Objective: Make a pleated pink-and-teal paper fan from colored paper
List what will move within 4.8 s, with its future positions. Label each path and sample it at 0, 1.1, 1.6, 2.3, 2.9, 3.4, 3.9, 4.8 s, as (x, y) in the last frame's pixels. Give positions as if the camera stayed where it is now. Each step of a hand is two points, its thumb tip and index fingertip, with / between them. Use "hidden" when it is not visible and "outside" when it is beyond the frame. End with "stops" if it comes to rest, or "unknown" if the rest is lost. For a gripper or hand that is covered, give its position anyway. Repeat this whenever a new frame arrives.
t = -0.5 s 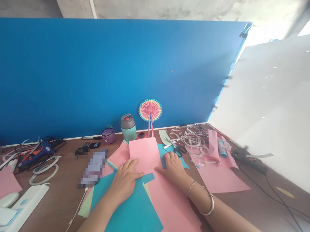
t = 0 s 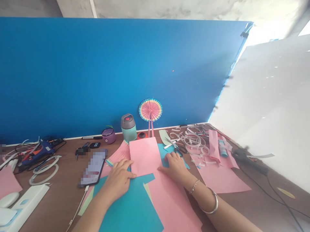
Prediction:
pink paper sheet with teal edges: (145, 157) (143, 148) (154, 162) (147, 156) (144, 158) stops
left hand: (124, 177)/(138, 177) (139, 164)/(141, 169) (139, 172)/(148, 165) (129, 170)/(135, 166) (139, 175)/(142, 179) (135, 174)/(136, 180) (134, 171)/(132, 178) (133, 171)/(135, 173)
right hand: (161, 168)/(166, 163) (154, 165)/(159, 166) (156, 179)/(149, 171) (165, 170)/(158, 171) (157, 171)/(152, 171) (162, 170)/(158, 174) (161, 165)/(166, 170) (162, 166)/(165, 171)

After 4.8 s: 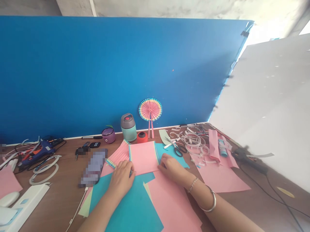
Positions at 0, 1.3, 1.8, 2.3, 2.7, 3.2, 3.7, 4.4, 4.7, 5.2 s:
left hand: (133, 170)/(135, 172) (132, 174)/(138, 176) (132, 173)/(137, 175) (132, 173)/(136, 175) (135, 170)/(135, 174) (145, 171)/(146, 176) (136, 173)/(144, 166) (138, 176)/(143, 179) (138, 178)/(140, 184) (132, 177)/(132, 184)
right hand: (162, 165)/(165, 171) (167, 172)/(167, 178) (167, 170)/(167, 177) (163, 168)/(161, 172) (163, 169)/(160, 171) (151, 178)/(152, 181) (155, 179)/(152, 175) (160, 173)/(157, 175) (159, 175)/(157, 178) (163, 171)/(163, 176)

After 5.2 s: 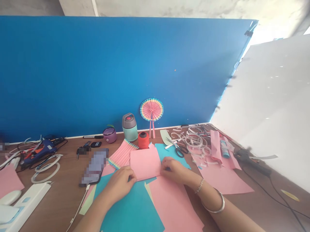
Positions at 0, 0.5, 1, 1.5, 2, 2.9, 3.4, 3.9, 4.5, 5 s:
pink paper sheet with teal edges: (146, 164) (146, 164) (146, 163) (145, 163) (145, 162) (146, 163) (146, 162) (142, 158) (146, 154) (150, 159)
left hand: (133, 177)/(134, 184) (133, 176)/(133, 181) (132, 176)/(133, 180) (132, 176)/(138, 174) (139, 178)/(154, 176) (130, 179)/(138, 182) (131, 172)/(139, 172) (146, 167)/(147, 174) (149, 164)/(152, 162) (141, 171)/(144, 174)
right hand: (164, 172)/(164, 176) (163, 169)/(165, 173) (163, 170)/(164, 172) (164, 171)/(165, 173) (162, 171)/(159, 168) (160, 171)/(163, 152) (159, 173)/(157, 175) (153, 175)/(153, 174) (157, 167)/(154, 166) (165, 169)/(162, 172)

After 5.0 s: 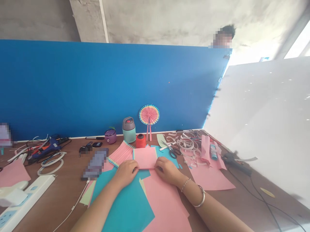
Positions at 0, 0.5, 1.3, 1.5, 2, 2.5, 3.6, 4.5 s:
left hand: (137, 168)/(139, 171) (135, 170)/(136, 173) (134, 168)/(132, 172) (134, 168)/(131, 173) (133, 167)/(131, 171) (133, 168)/(131, 171) (135, 170)/(149, 169) (128, 163)/(133, 165)
right hand: (158, 168)/(156, 171) (160, 167)/(157, 169) (158, 165)/(163, 170) (159, 166)/(163, 170) (159, 165)/(163, 168) (159, 165)/(162, 167) (158, 166)/(152, 165) (160, 167)/(154, 168)

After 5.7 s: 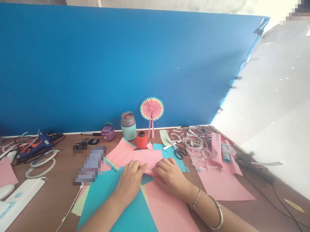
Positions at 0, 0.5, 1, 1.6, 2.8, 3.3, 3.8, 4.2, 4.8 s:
left hand: (140, 172)/(149, 166) (137, 174)/(138, 180) (133, 172)/(134, 179) (133, 170)/(131, 175) (131, 172)/(149, 168) (135, 172)/(148, 173) (124, 171)/(130, 178) (135, 175)/(140, 180) (134, 167)/(142, 155)
right hand: (157, 173)/(154, 172) (164, 172)/(162, 175) (167, 169)/(165, 172) (163, 166)/(168, 172) (164, 167)/(165, 169) (162, 173)/(159, 177) (168, 171)/(165, 176) (163, 171)/(158, 170) (159, 177)/(153, 174)

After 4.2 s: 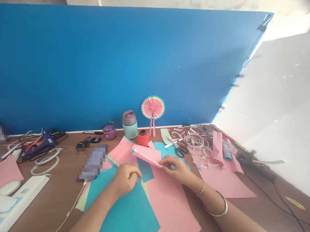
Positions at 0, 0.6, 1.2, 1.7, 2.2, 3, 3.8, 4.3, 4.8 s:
left hand: (136, 173)/(142, 178) (136, 165)/(143, 153) (138, 171)/(140, 175) (136, 172)/(137, 178) (136, 170)/(135, 176) (135, 168)/(133, 174) (135, 169)/(133, 174) (134, 170)/(140, 167) (138, 172)/(148, 173)
right hand: (164, 169)/(159, 168) (160, 175)/(154, 172) (165, 168)/(159, 171) (165, 168)/(163, 171) (164, 165)/(166, 169) (164, 164)/(168, 169) (164, 165)/(168, 169) (164, 166)/(167, 170) (162, 171)/(156, 173)

